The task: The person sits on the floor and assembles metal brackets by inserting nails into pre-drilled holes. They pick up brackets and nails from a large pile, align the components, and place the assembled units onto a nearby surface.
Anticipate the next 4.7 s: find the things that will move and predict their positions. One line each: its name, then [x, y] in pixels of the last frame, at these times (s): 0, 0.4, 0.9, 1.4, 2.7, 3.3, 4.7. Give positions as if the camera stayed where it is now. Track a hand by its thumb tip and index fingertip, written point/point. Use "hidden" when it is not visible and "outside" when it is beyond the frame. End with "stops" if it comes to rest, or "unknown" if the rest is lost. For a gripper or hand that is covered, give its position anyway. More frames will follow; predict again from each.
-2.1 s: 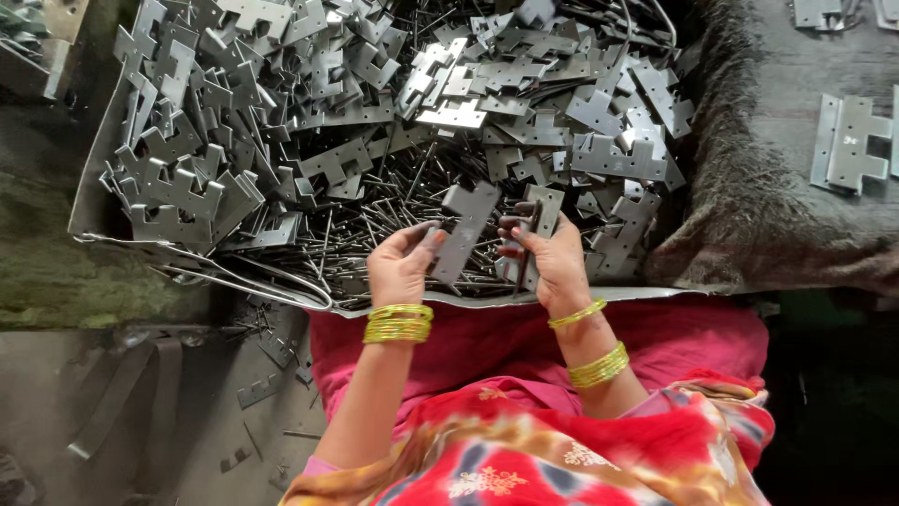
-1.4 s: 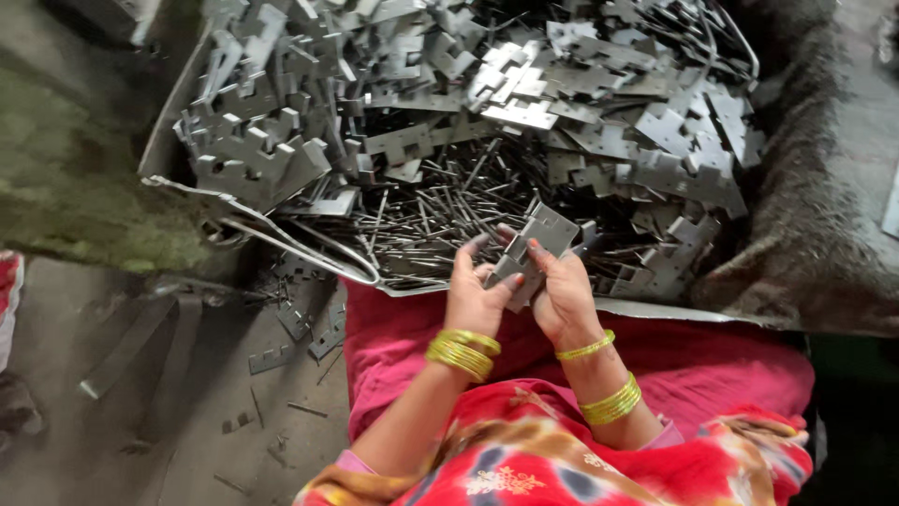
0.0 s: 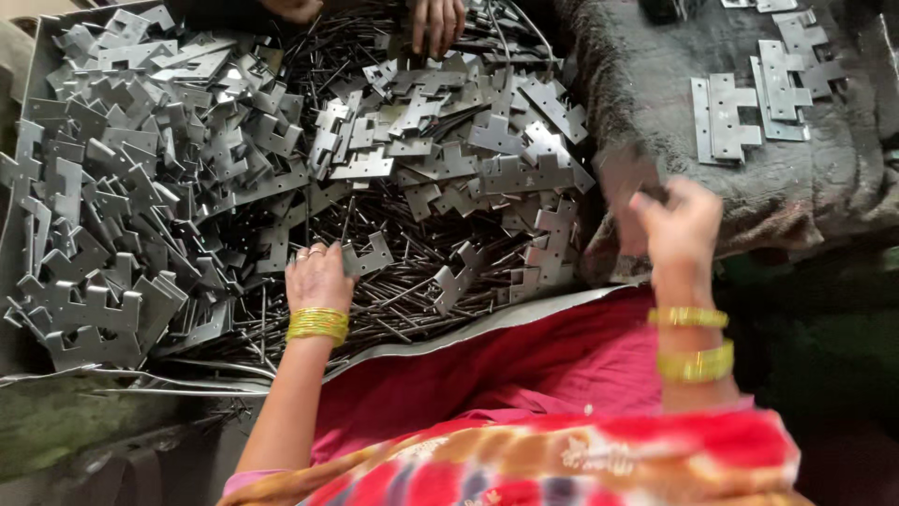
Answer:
notched steel hinge leaf: [628, 186] [732, 143] [730, 136] [730, 136] hidden hidden hidden
steel hinge leaf with pin: [631, 191] [736, 150] [725, 142] [725, 142] hidden hidden hidden
steel hinge leaf with pin: [365, 257] [342, 266] [502, 231] [491, 268] [431, 317] [683, 100] [694, 118]
steel hinge leaf with pin: hidden hidden hidden hidden hidden [283, 246] [546, 269]
left hand: [352, 278]/[336, 247] [350, 274]/[340, 267] [418, 287]/[412, 282] [438, 277]/[429, 280] [410, 311]/[409, 289] [286, 254]/[282, 252] [448, 197]/[442, 184]
right hand: [635, 199]/[648, 182] [661, 101]/[707, 71] [486, 232]/[470, 223] [490, 234]/[480, 240] [457, 311]/[445, 292] [677, 121]/[699, 116] [549, 250]/[539, 249]

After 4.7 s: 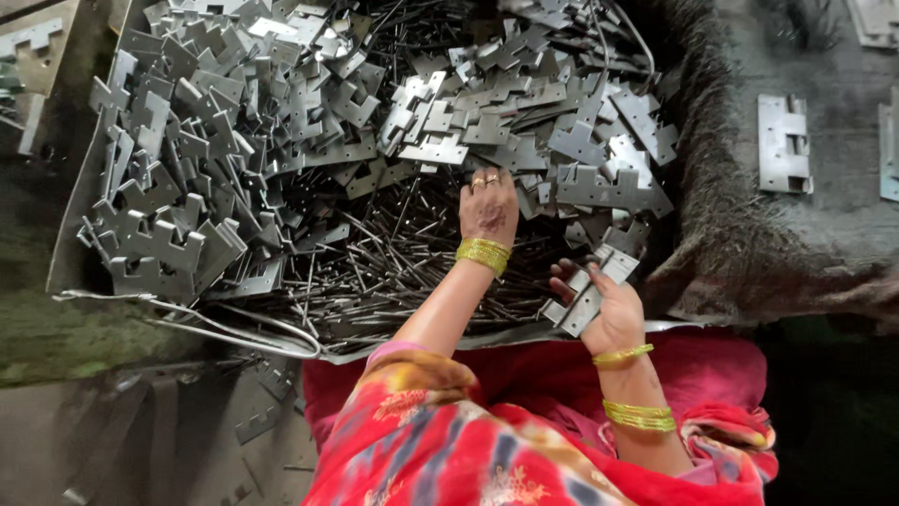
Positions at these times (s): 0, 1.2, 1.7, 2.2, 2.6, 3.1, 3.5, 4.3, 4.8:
steel hinge leaf with pin: [593, 284] [547, 318] [487, 312] [460, 323] [606, 262] [798, 176] [798, 176] hidden hidden
steel hinge leaf with pin: hidden hidden hidden hidden hidden hidden hidden [586, 291] [504, 303]
notched steel hinge leaf: hidden hidden hidden hidden hidden hidden hidden [514, 208] [510, 298]
left hand: [500, 191]/[497, 177] [446, 270]/[440, 256] [487, 318]/[467, 301] [450, 293]/[456, 282] [341, 196]/[338, 192] [393, 214]/[392, 228] [446, 249]/[438, 226] [497, 211]/[486, 210] [491, 350]/[500, 330]
right hand: [595, 264]/[585, 261] [553, 287]/[545, 273] [493, 287]/[489, 271] [496, 323]/[493, 301] [613, 273]/[625, 261] [667, 189]/[698, 164] [530, 226]/[521, 221] [585, 265]/[574, 260] [512, 266]/[487, 262]

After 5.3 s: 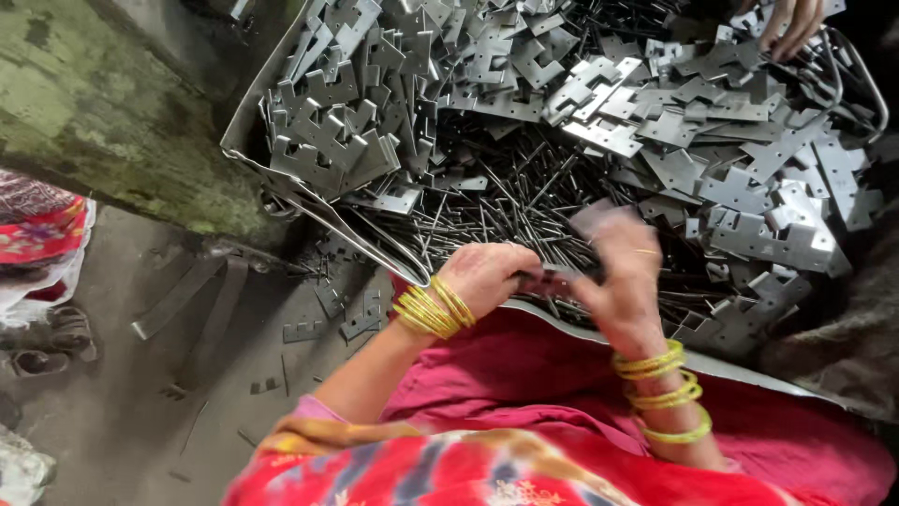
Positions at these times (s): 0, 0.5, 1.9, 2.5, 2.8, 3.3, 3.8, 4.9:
steel hinge leaf with pin: [548, 280] [747, 268] outside stops
notched steel hinge leaf: [551, 282] [747, 267] outside stops
steel hinge leaf with pin: hidden hidden [683, 250] [889, 322] [736, 305] [653, 296] [664, 284] outside
notched steel hinge leaf: hidden hidden hidden hidden [709, 210] [651, 297] [668, 285] outside
left hand: [528, 283]/[534, 271] [366, 136]/[362, 141] [589, 238]/[593, 226] [715, 233]/[722, 212] [614, 218]/[606, 202] [604, 307]/[598, 278] [565, 265]/[571, 248] [568, 250]/[574, 248]
right hand: [574, 272]/[595, 234] [740, 287]/[753, 279] [647, 245]/[650, 246] [824, 301]/[806, 305] [685, 282]/[688, 270] [634, 271]/[618, 263] [630, 304]/[630, 286] [662, 226]/[648, 208]

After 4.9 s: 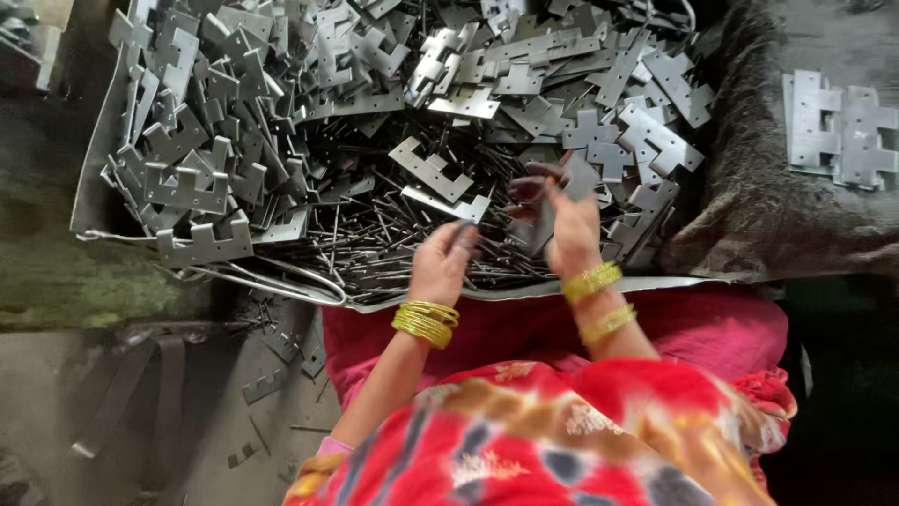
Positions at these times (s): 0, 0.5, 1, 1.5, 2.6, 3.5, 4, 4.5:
steel hinge leaf with pin: [562, 197] [633, 165] [619, 240] [520, 258] [885, 137] stops
notched steel hinge leaf: hidden hidden [577, 158] [524, 254] [898, 137] stops
notched steel hinge leaf: [430, 169] [430, 169] [430, 169] [430, 169] [450, 153] [463, 218] [469, 253] [455, 250]
left hand: [472, 230]/[479, 226] [538, 161]/[536, 154] [538, 164]/[523, 159] [503, 267]/[496, 248] [429, 165]/[428, 153] [536, 229]/[534, 227] [448, 239]/[443, 240] [443, 234]/[442, 223]
right hand: [549, 181]/[532, 168] [600, 185]/[599, 184] [589, 230]/[580, 222] [520, 233]/[512, 222] [562, 202]/[538, 203] [590, 148]/[594, 147] [548, 198]/[546, 200] [578, 186]/[575, 182]

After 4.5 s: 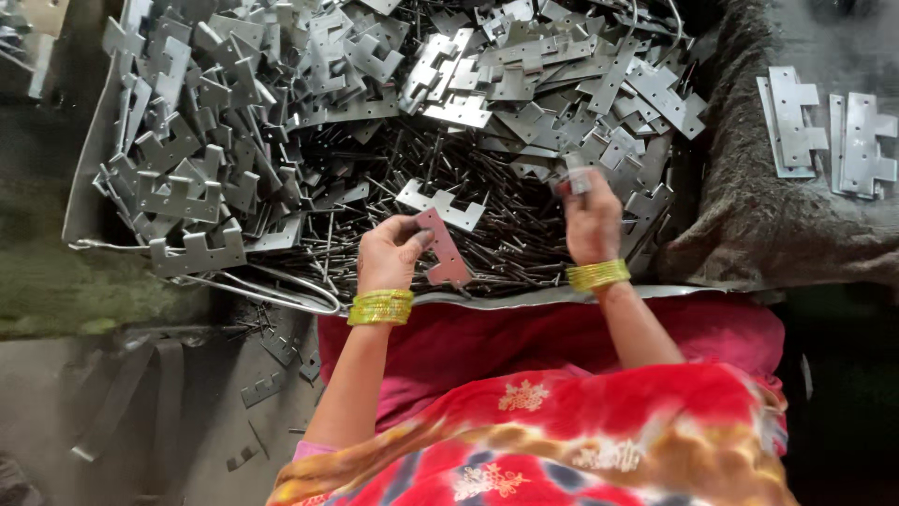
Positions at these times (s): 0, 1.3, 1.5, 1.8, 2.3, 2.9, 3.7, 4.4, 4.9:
notched steel hinge leaf: [441, 249] [524, 259] [727, 102] [771, 90] [862, 64] hidden hidden hidden hidden
steel hinge leaf with pin: [441, 205] [441, 205] [409, 195] [469, 193] [584, 190] [594, 194] [544, 248] [539, 244] [505, 244]
notched steel hinge leaf: hidden hidden hidden hidden hidden hidden [426, 215] [432, 196] [509, 240]
left hand: [430, 232]/[429, 221] [493, 241]/[496, 228] [462, 206]/[456, 193] [440, 191]/[438, 175] [498, 241]/[489, 226] [518, 184]/[516, 177] [429, 237]/[431, 224] [422, 202]/[425, 195] [487, 235]/[463, 212]
right hand: [565, 183]/[563, 179] [566, 254]/[558, 236] [748, 144]/[765, 127] [845, 61]/outside [563, 189]/[547, 184] [585, 193]/[585, 188] [533, 233]/[524, 223] [529, 234]/[525, 219] [509, 225]/[499, 215]

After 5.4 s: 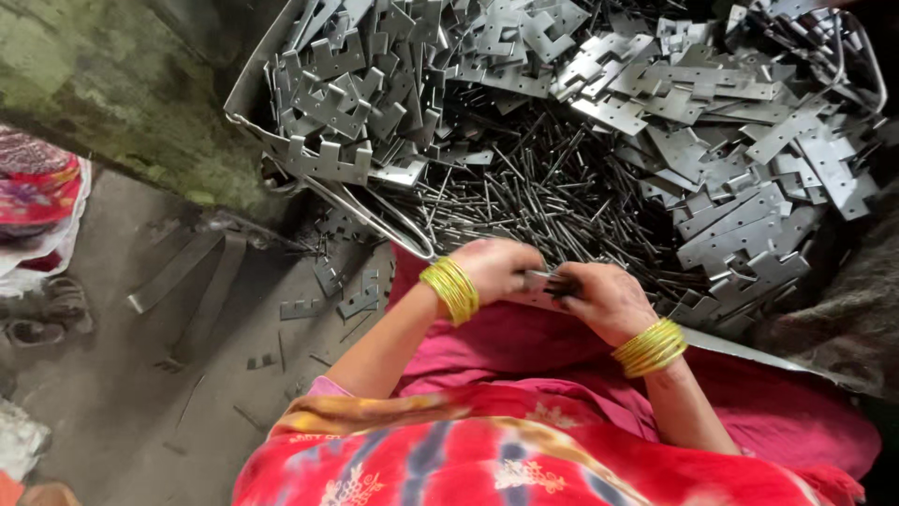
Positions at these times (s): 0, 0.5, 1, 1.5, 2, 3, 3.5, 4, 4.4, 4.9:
steel hinge leaf with pin: [541, 290] outside outside outside outside hidden hidden hidden hidden hidden
notched steel hinge leaf: [541, 292] [891, 232] outside outside outside hidden hidden hidden hidden hidden
steel hinge leaf with pin: hidden [462, 147] [581, 253] [608, 236] [631, 222] [609, 246] [597, 259] [601, 250] [596, 266] outside
notched steel hinge leaf: hidden hidden hidden hidden hidden [500, 215] [562, 230] [595, 253] [593, 265] outside
left hand: [529, 273]/[535, 261] [456, 166]/[463, 145] [547, 242]/[558, 213] [510, 233]/[511, 228] [556, 201]/[555, 197] [491, 226]/[482, 198] [542, 239]/[535, 212] [580, 269]/[580, 249] [448, 136]/[436, 115] [441, 134]/[429, 124]
right hand: [566, 296]/[563, 275] [848, 270]/[887, 262] outside [633, 222]/[615, 215] [623, 215]/[627, 217] unknown

